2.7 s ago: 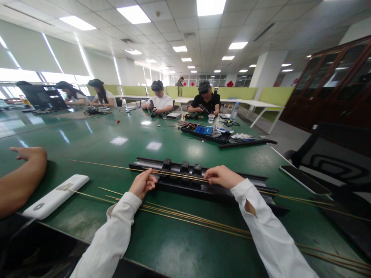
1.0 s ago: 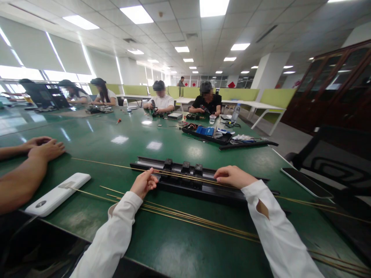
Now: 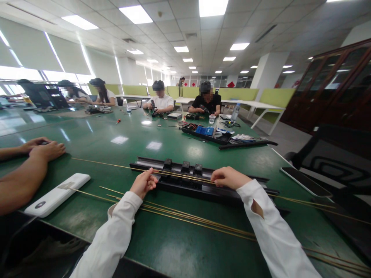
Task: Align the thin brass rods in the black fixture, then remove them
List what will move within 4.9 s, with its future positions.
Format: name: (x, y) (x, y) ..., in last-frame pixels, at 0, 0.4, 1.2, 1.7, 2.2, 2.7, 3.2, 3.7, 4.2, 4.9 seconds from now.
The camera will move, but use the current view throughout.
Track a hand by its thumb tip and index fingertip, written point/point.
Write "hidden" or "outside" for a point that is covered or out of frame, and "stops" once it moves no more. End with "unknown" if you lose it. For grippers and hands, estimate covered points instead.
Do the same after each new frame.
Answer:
right hand: (216, 182)/(212, 184) (216, 183)/(213, 184) (210, 180)/(206, 181) (211, 180)/(207, 182) (213, 181)/(211, 183) (215, 182)/(214, 184) (217, 183)/(217, 185) (219, 184)/(219, 186) (221, 185)/(222, 187) (222, 186)/(224, 187)

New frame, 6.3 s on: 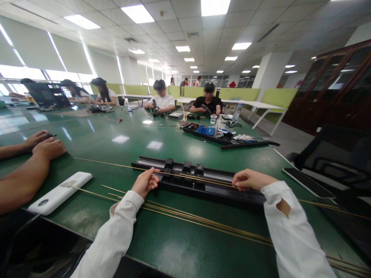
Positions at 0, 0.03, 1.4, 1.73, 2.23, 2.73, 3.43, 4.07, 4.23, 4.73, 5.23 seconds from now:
thin brass rod: (248, 190) (248, 190) (251, 190) (250, 189) (258, 190) (267, 191) (282, 168) (215, 203) (210, 209) (201, 228) hidden
left hand: (154, 168)/(159, 170) (154, 168)/(159, 170) (155, 169)/(159, 171) (154, 169)/(158, 171) (155, 169)/(160, 171) (157, 169)/(161, 170) (156, 169)/(162, 170) (104, 179)/(102, 177) (108, 177)/(105, 174) (125, 175)/(125, 169) (144, 176)/(148, 177)
right hand: (235, 186)/(235, 187) (235, 186)/(235, 187) (245, 186)/(244, 188) (246, 186)/(244, 188) (258, 189)/(256, 190) (268, 191)/(264, 192) (256, 164)/(247, 165) (177, 191)/(172, 188) (168, 196)/(163, 190) (145, 204)/(143, 199) (214, 183)/(210, 174)

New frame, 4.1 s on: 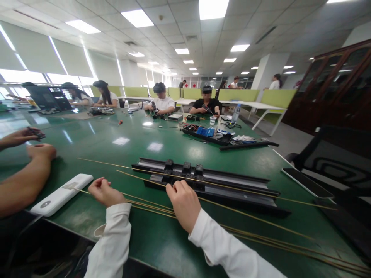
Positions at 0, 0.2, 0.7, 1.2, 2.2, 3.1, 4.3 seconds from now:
thin brass rod: (197, 180) (197, 180) (197, 180) (193, 181) (196, 181) (200, 182) (208, 182)
thin brass rod: (209, 202) (204, 208) (197, 226) hidden hidden hidden hidden
left hand: (105, 181)/(103, 178) (109, 178)/(106, 176) (124, 176)/(125, 171) (143, 177)/(146, 178) (143, 175)/(143, 174) stops
right hand: (173, 190)/(169, 188) (165, 196)/(161, 190) (143, 203)/(141, 199) (208, 183)/(205, 175) (225, 188)/(220, 187) (238, 188)/(234, 188) (249, 191)/(248, 192)

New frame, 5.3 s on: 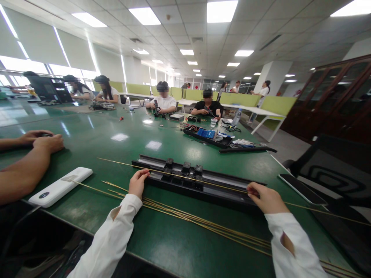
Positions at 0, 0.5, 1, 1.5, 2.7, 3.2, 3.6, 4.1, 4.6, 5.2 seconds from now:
thin brass rod: (213, 184) (213, 184) (216, 184) (218, 185) (226, 186) (228, 188) (230, 189) (234, 189) (237, 191) (244, 191)
left hand: (148, 173)/(148, 170) (149, 173)/(149, 170) (149, 172)/(149, 170) (149, 173)/(148, 170) (148, 173)/(148, 170) (149, 173)/(149, 170) (149, 173)/(149, 171) (148, 173)/(148, 171) (148, 173)/(147, 171) (145, 174)/(131, 165)
right hand: (251, 193)/(248, 191) (227, 189)/(223, 187) (230, 188)/(227, 189) (236, 189)/(233, 189) (248, 192)/(246, 192) (219, 192)/(215, 184) (218, 187)/(210, 183) (224, 189)/(217, 186) (233, 190)/(226, 189) (238, 190)/(232, 190)

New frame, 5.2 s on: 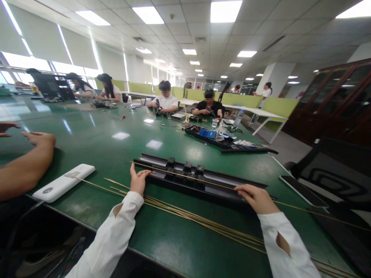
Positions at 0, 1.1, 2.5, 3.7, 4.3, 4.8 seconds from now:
thin brass rod: (246, 192) (250, 194) (252, 195) stops
left hand: (148, 172)/(134, 163) (149, 172)/(138, 162) (149, 171)/(147, 167) stops
right hand: (241, 190)/(235, 190) (231, 190)/(225, 187) (234, 191)/(223, 187) (241, 192)/(231, 190) (243, 194)/(235, 190) (246, 195)/(238, 192)

